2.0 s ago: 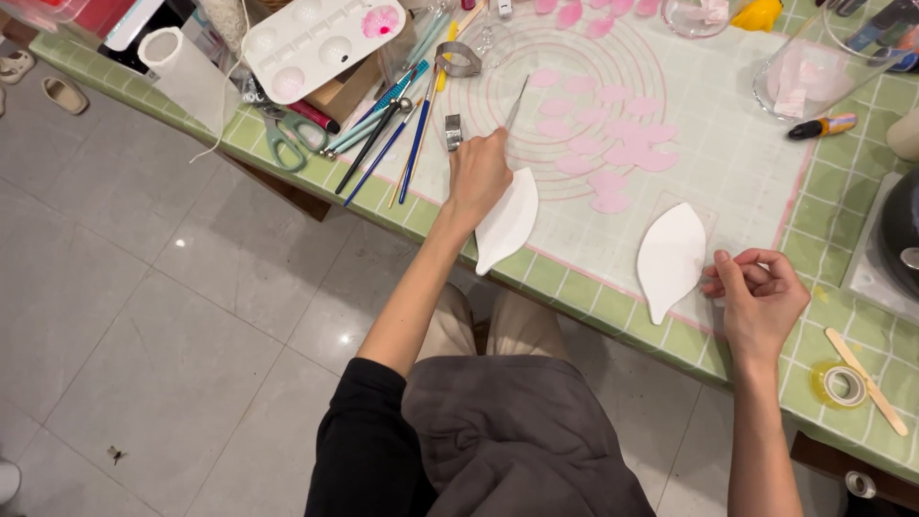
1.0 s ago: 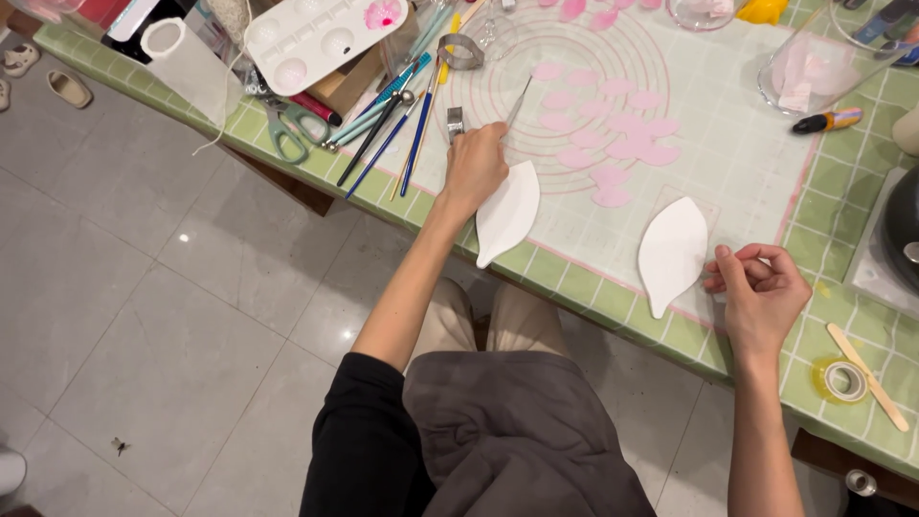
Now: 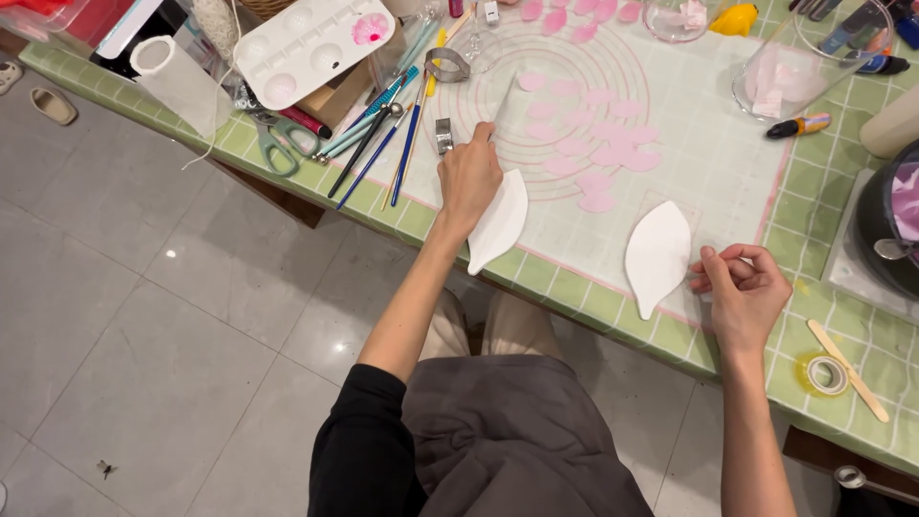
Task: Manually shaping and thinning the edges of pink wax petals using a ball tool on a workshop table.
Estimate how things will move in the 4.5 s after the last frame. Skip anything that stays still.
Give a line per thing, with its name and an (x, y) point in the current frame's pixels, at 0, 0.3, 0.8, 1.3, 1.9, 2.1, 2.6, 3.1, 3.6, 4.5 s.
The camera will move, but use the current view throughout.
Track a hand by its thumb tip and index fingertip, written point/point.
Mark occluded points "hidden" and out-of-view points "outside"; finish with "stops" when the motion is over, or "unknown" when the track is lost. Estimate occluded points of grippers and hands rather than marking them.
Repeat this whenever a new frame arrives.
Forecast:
thin metal craft knife: (497, 118) (478, 118) (488, 120) stops
pink wax petal: (531, 82) (531, 82) hidden hidden (686, 234) (694, 260) (667, 289) (674, 288) (674, 288) hidden
white leaf-shaped silicone mold: (498, 221) (498, 221) (498, 221) (498, 221) (498, 221) (498, 221) (498, 221) (498, 221) (498, 221) (532, 219)
left hand: (491, 146)/(490, 127) (470, 141)/(471, 135) (517, 86)/(522, 56) (516, 71)/(511, 53) (658, 231)/(652, 200) (677, 269)/(673, 233) (634, 275)/(640, 258) (641, 293)/(656, 268) (639, 294)/(658, 271) (527, 215)/(515, 193)
right hand: (707, 251)/(720, 255) (706, 251)/(717, 256) (702, 256)/(713, 261) (709, 253)/(728, 251) (701, 243)/(691, 236) (706, 256)/(695, 251) (671, 274)/(665, 275) (665, 285)/(673, 265) (672, 292)/(673, 259) (654, 274)/(650, 249)

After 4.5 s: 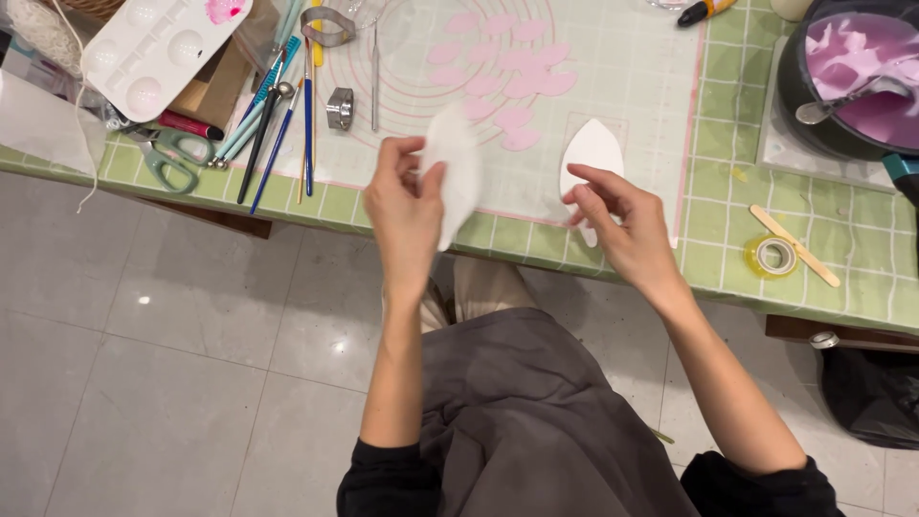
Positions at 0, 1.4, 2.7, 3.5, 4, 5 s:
white leaf-shaped silicone mold: (449, 172) (598, 177) stops
left hand: (440, 169)/(421, 150) (585, 147)/(583, 122) (603, 253)/(601, 232) (591, 234)/(600, 218) (577, 225)/(593, 215) (582, 217)/(585, 204)
right hand: (577, 192)/(568, 168) (615, 172)/(617, 158) (615, 228)/(611, 210) (608, 235)/(609, 211) (609, 232)/(606, 212) (611, 231)/(615, 190)

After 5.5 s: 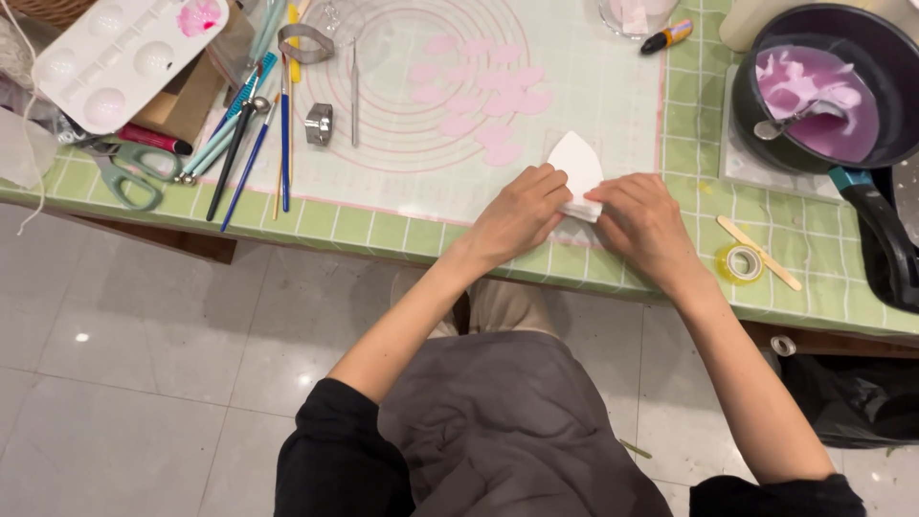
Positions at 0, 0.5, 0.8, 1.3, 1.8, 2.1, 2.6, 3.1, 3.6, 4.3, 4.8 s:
white leaf-shaped silicone mold: (576, 177) (579, 177) (579, 172) (580, 171) (579, 173) (578, 176) (574, 177) (581, 183) (581, 185) (587, 162) (556, 112)
left hand: (559, 216)/(564, 204) (561, 215)/(575, 188) (561, 207)/(568, 193) (568, 206)/(571, 190) (567, 207)/(577, 191) (579, 223)/(577, 187) (571, 205)/(570, 205) (575, 229)/(571, 212) (573, 227)/(564, 214) (571, 174)/(572, 167) (531, 113)/(537, 116)
right hand: (604, 219)/(594, 195) (600, 215)/(594, 194) (587, 223)/(587, 184) (595, 207)/(589, 188) (596, 207)/(585, 187) (605, 211)/(589, 187) (598, 222)/(600, 189) (597, 231)/(599, 209) (635, 245)/(641, 225) (596, 245)/(602, 246) (564, 246)/(609, 208)

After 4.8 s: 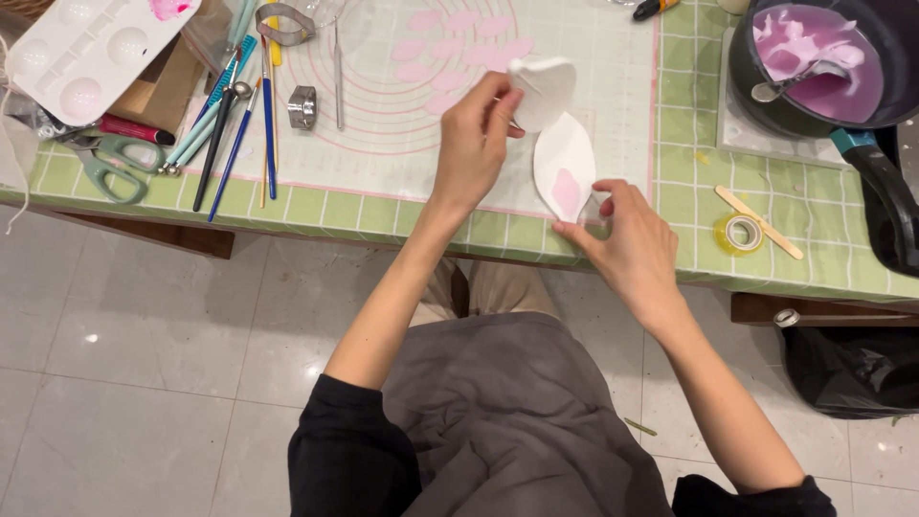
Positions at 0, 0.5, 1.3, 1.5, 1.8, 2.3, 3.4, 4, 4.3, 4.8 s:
pink wax petal: (566, 192) (566, 192) (571, 179) (569, 178) (565, 175) (561, 170) stops
white leaf-shaped silicone mold: (541, 90) (575, 106) (623, 127) stops
left hand: (516, 93)/(523, 96) (612, 113)/(624, 97) (577, 205)/(578, 167) (572, 202)/(569, 171) (569, 201)/(559, 172) (559, 191)/(556, 167) (558, 187)/(560, 172) (554, 181)/(556, 172) (559, 185)/(559, 164) (555, 178)/(557, 170)
right hand: (556, 230)/(600, 189) (562, 222)/(591, 224) (587, 201)/(614, 188) (585, 201)/(613, 189) (582, 201)/(607, 183) (577, 201)/(601, 182) stops

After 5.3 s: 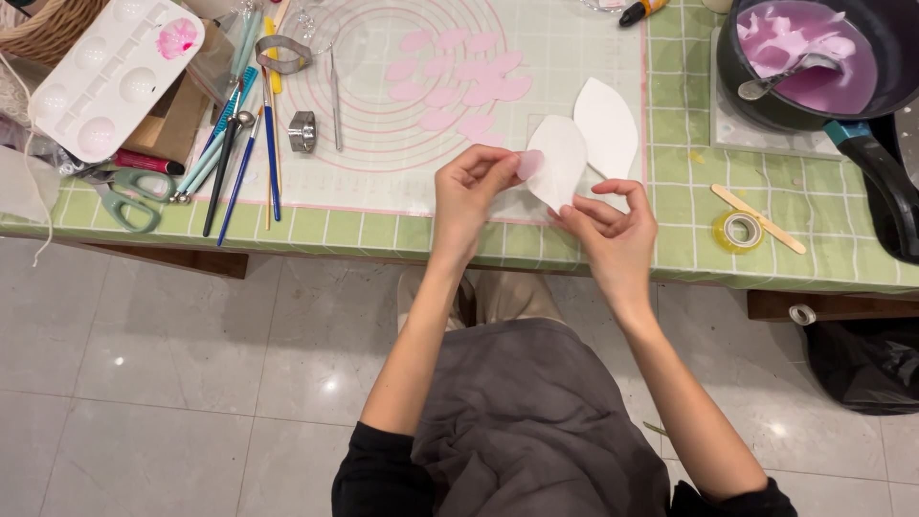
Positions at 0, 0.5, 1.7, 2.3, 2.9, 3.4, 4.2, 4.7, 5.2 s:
pink wax petal: (528, 164) (575, 198) (590, 199) (611, 219) (616, 231) (615, 237) (590, 236) stops
left hand: (512, 161)/(517, 158) (540, 188)/(561, 183) (568, 213)/(564, 188) (592, 231)/(581, 202) (617, 277)/(623, 249) (298, 190)/(287, 176) (178, 178)/(176, 182) (181, 190)/(177, 184) (170, 166)/(162, 145)
right hand: (570, 208)/(593, 190) (600, 205)/(593, 191) (681, 193)/(602, 158) (669, 189)/(606, 146) (691, 197)/(617, 143) (689, 186)/(589, 152) (647, 188)/(576, 154) (638, 190)/(575, 156) (655, 192)/(576, 154)

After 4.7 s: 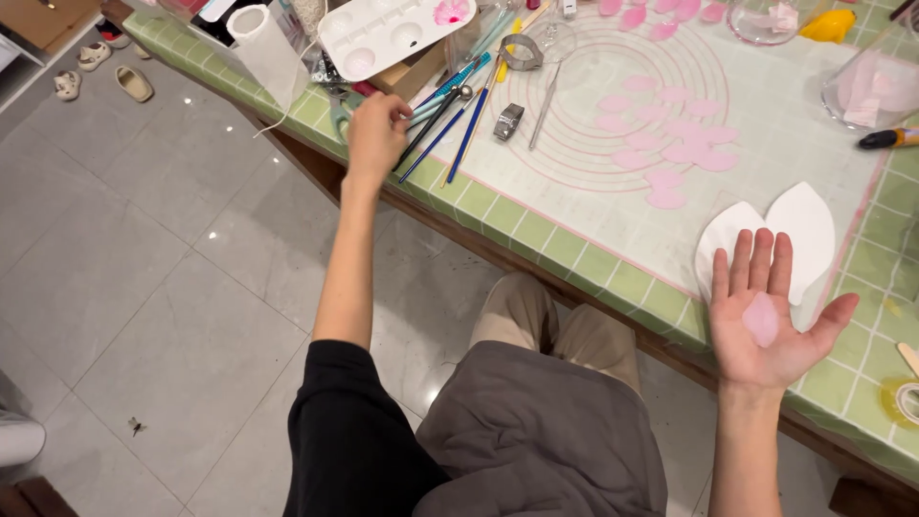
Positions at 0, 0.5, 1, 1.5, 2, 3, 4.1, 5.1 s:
light teal ball tool with large steel ball: (428, 112) (427, 97) (644, 248) (749, 281) (747, 279) (751, 274) (748, 271) (748, 258)
left hand: (404, 118)/(404, 112) (404, 96)/(408, 78) (651, 252)/(640, 243) (761, 278)/(766, 265) (743, 278)/(759, 271) (748, 282)/(751, 273) (744, 273)/(756, 275) (751, 268)/(761, 266)
right hand: (858, 298)/(785, 236) (881, 308)/(787, 236) (896, 308)/(790, 226) (899, 301)/(749, 229) (897, 289)/(738, 232) (884, 293)/(759, 235) (900, 293)/(765, 217) (900, 298)/(765, 228)

